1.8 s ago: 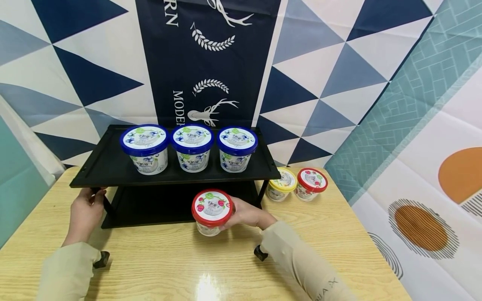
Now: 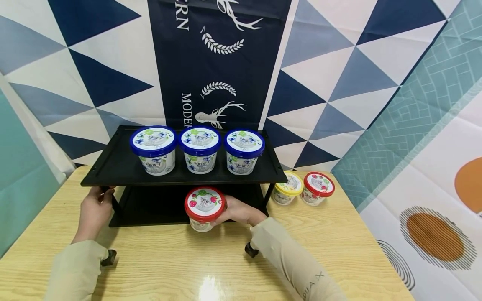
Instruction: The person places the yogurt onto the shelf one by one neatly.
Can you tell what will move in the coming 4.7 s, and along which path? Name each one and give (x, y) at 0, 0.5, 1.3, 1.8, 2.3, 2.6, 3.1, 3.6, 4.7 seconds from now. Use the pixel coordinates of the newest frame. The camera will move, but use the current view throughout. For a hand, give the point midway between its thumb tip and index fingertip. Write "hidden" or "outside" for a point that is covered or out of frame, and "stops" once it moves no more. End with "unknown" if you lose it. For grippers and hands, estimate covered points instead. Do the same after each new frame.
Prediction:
red-lidded yogurt tub: (205, 209) (200, 208) (191, 209) (186, 206) (181, 206) (178, 204) (175, 204) stops
right hand: (215, 210) (210, 209) (202, 210) (197, 207) (191, 205) (190, 204) (186, 205) (185, 205) (182, 203)

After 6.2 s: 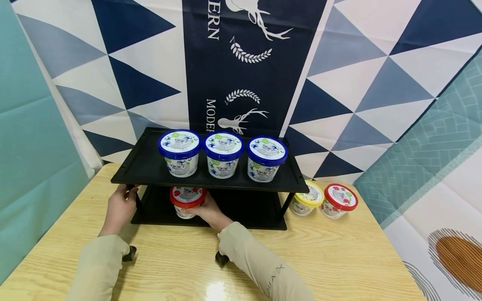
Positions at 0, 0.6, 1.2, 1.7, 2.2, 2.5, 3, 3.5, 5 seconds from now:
right hand: (195, 196) (193, 197) (191, 197) (191, 197) (197, 196) (205, 197) (226, 198) (248, 201) (326, 215)

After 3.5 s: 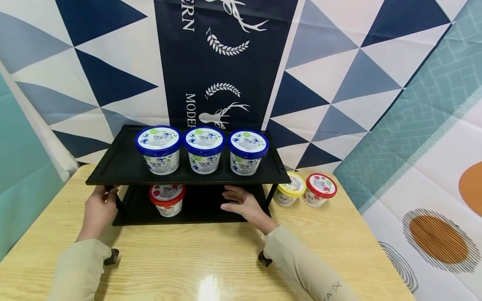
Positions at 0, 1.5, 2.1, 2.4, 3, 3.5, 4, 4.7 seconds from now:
right hand: (232, 196) (308, 204) (314, 196) (310, 195) (304, 194) (300, 192) stops

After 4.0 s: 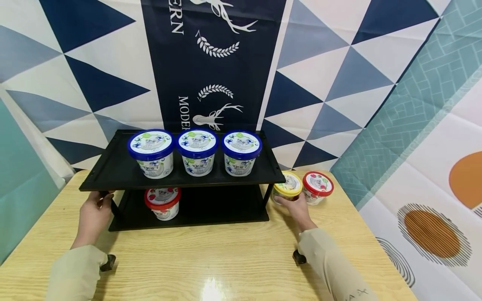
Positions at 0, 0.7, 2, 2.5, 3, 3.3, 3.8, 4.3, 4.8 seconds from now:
yellow-lidded yogurt tub: (286, 187) (287, 188) (289, 189) (292, 189) (293, 194) (292, 196) (292, 199) stops
right hand: (293, 191) (296, 189) (296, 188) (299, 188) (301, 194) (301, 196) (300, 198) (301, 202) (301, 203)

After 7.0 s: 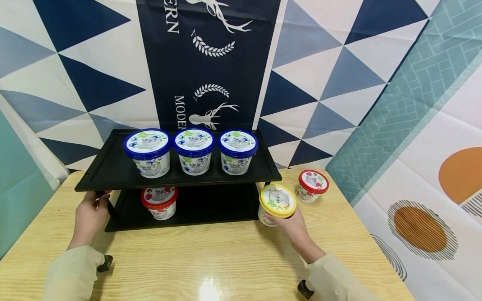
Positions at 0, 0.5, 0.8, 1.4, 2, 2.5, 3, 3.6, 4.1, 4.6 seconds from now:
yellow-lidded yogurt tub: (276, 205) (271, 205) (270, 204) (266, 204) (263, 203) (258, 202) (256, 202) (252, 202) (250, 202) (248, 201)
right hand: (283, 205) (278, 205) (276, 204) (273, 204) (268, 203) (264, 202) (261, 200) (258, 200) (255, 199) (254, 199)

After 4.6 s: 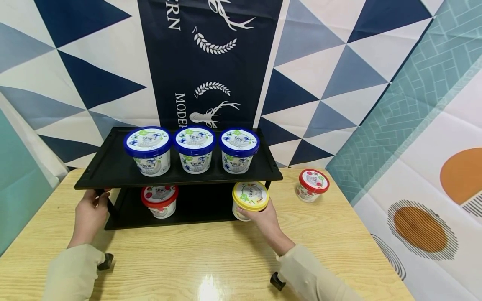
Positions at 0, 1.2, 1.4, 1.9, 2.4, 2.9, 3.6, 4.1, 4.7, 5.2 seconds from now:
yellow-lidded yogurt tub: (249, 201) (244, 200) (243, 200) (239, 199) (234, 200) (233, 200) (229, 200) (223, 199) (217, 198) (213, 198)
right hand: (255, 199) (249, 198) (248, 197) (244, 198) (242, 197) (241, 198) (237, 198) (230, 196) (224, 195) (221, 195)

